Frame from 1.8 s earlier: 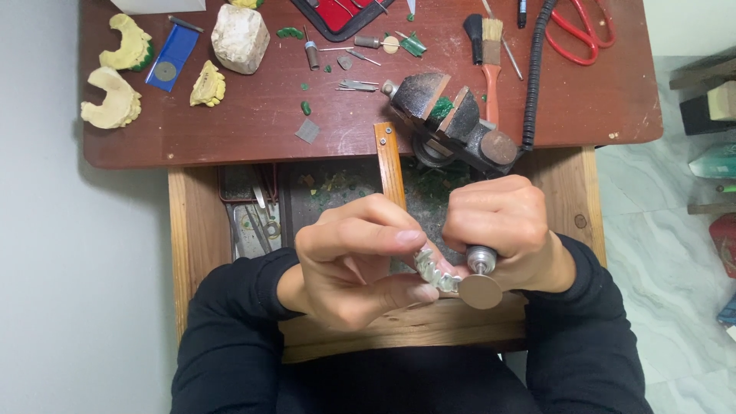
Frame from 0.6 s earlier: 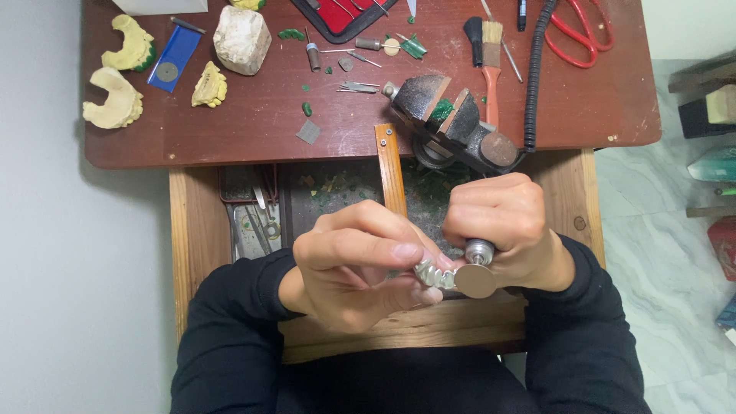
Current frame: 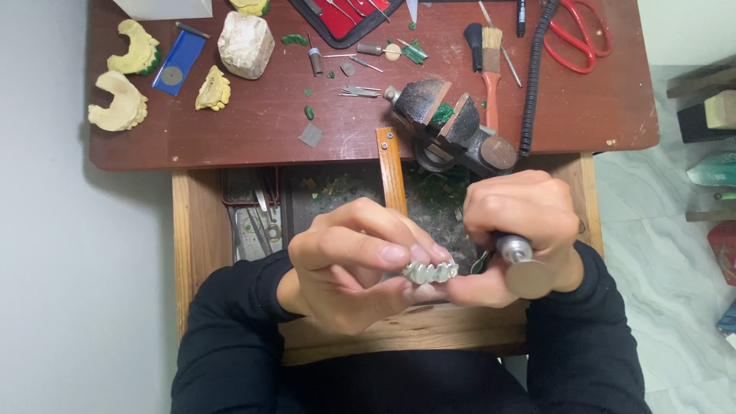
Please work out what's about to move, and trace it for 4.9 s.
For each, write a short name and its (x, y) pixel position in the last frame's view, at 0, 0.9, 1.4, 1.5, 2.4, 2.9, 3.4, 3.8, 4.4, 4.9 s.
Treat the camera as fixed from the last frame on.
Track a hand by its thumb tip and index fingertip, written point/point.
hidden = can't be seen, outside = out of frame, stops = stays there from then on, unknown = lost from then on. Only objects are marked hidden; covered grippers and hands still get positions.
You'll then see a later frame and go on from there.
silver dental grill: (430, 273) (438, 262) (434, 274) (436, 280) (435, 286) (433, 290) (431, 291) (425, 279) (429, 286) (429, 277)
rotary handpiece with abrasive disc: (514, 247) (563, 287) (523, 257) (498, 250) (483, 243) (475, 256) (481, 242) (486, 249) (479, 259) (481, 249)
left hand: (425, 289)/(400, 260) (419, 280)/(408, 236) (433, 294)/(401, 263) (440, 303)/(398, 277) (440, 306)/(401, 290) (443, 313)/(396, 282) (438, 305)/(393, 274) (443, 300)/(383, 264) (444, 308)/(386, 270) (439, 308)/(393, 245)
right hand: (423, 279)/(483, 243) (449, 268)/(457, 247) (431, 314)/(476, 250) (422, 301)/(478, 252) (421, 287)/(471, 247) (425, 295)/(464, 256) (428, 287)/(470, 247) (439, 280)/(470, 245) (442, 280)/(464, 251) (449, 269)/(464, 241)

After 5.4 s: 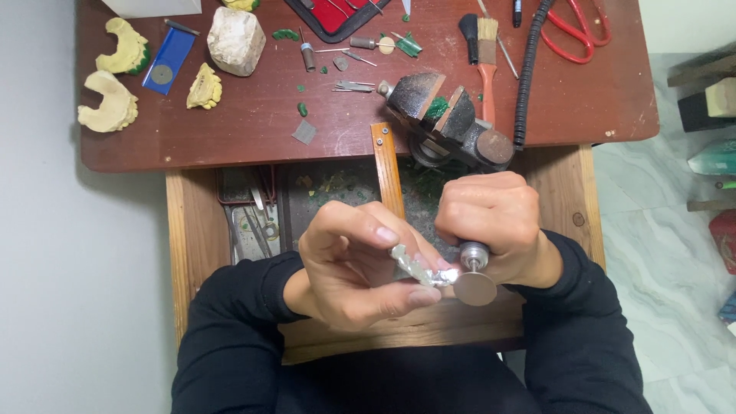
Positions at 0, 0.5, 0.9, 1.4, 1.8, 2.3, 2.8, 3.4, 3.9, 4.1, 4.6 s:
silver dental grill: (422, 273) (422, 270) (427, 269) (431, 256) (435, 256) (434, 255) (428, 251) (429, 256) (429, 258) (430, 257) (427, 251)
rotary handpiece with abrasive disc: (473, 253) (475, 252) (482, 252) (477, 246) (474, 250) (476, 247) (484, 243) (477, 246) (478, 249) stops
left hand: (434, 299)/(381, 243) (432, 296)/(380, 241) (434, 289)/(392, 236) (427, 275)/(416, 213) (428, 272)/(420, 211) (427, 272)/(420, 211) (418, 262)/(420, 206) (424, 271)/(419, 211) (424, 273)/(420, 216) (422, 270)/(419, 212) (423, 265)/(407, 211)
right hand: (446, 270)/(457, 245) (445, 266)/(460, 242) (446, 268)/(462, 241) (436, 250)/(461, 237) (436, 263)/(460, 241) (439, 254)/(459, 236) (450, 268)/(466, 233) (441, 258)/(460, 237) (445, 265)/(464, 237) (438, 261)/(462, 239) (436, 252)/(462, 238)

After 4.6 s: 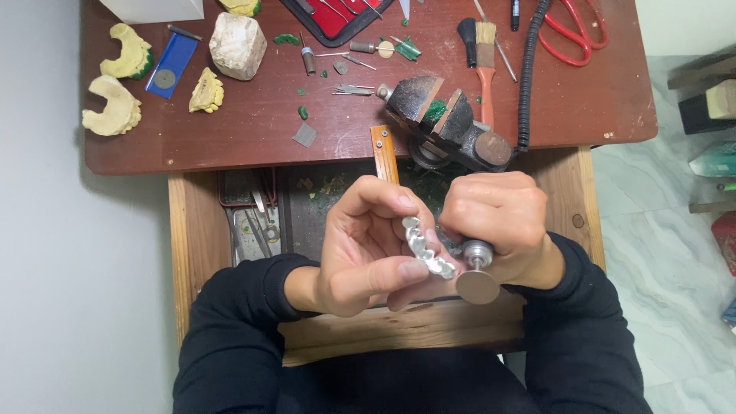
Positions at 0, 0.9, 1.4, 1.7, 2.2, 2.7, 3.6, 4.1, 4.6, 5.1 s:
silver dental grill: (424, 252) (420, 261) (419, 260) (420, 259) (420, 269) (419, 269) (420, 273) (421, 273) (419, 266) (418, 260)
rotary handpiece with abrasive disc: (477, 253) (475, 240) (474, 239) (472, 243) (481, 243) (473, 249) (469, 244) (479, 239) (469, 248) (524, 254)
left hand: (420, 266)/(405, 213) (431, 276)/(396, 244) (427, 275)/(396, 245) (427, 274)/(394, 245) (427, 282)/(394, 258) (429, 280)/(394, 258) (435, 292)/(397, 269) (431, 287)/(398, 263) (429, 281)/(402, 251) (426, 277)/(398, 243)
right hand: (433, 253)/(459, 240) (446, 262)/(462, 237) (441, 249)/(461, 236) (411, 275)/(461, 240) (444, 266)/(463, 240) (411, 273)/(455, 249) (412, 272)/(455, 246) (432, 268)/(466, 239) (404, 292)/(454, 249) (430, 268)/(452, 236)

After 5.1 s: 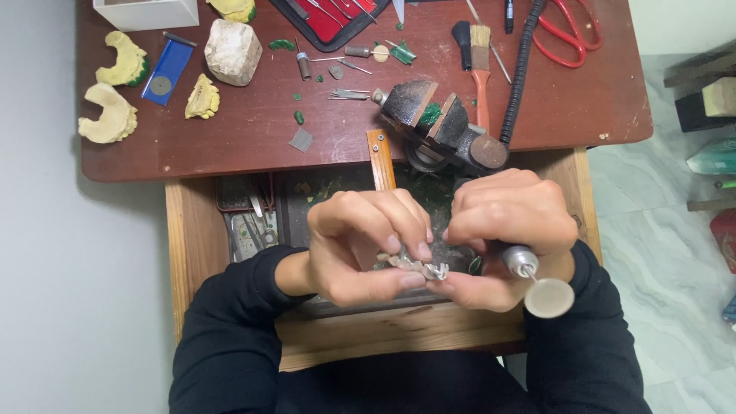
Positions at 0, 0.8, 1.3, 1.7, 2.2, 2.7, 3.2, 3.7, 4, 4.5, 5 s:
silver dental grill: (414, 266) (433, 248) (433, 256) (433, 265) (439, 274) (440, 278) (441, 283) (439, 283) (441, 287) stops
rotary handpiece with abrasive disc: (519, 259) (478, 230) (466, 238) (460, 240) (463, 249) (467, 243) (465, 254) (467, 242) (465, 245) (461, 254) (464, 258)
left hand: (422, 283)/(393, 250) (404, 258)/(426, 237) (419, 270)/(422, 248) (407, 283)/(427, 256) (412, 292)/(428, 265) (413, 300)/(428, 270) (419, 291)/(427, 271) (406, 306)/(427, 278) (415, 300)/(431, 283) (412, 298)/(433, 284) (413, 308)/(434, 293)
right hand: (426, 274)/(447, 241) (404, 308)/(461, 231) (395, 267)/(450, 240) (402, 256)/(453, 240) (405, 277)/(456, 246) (403, 275)/(454, 246) (405, 290)/(455, 251) (411, 276)/(456, 243) (412, 281)/(455, 247) (411, 292)/(456, 253) (418, 298)/(457, 257)

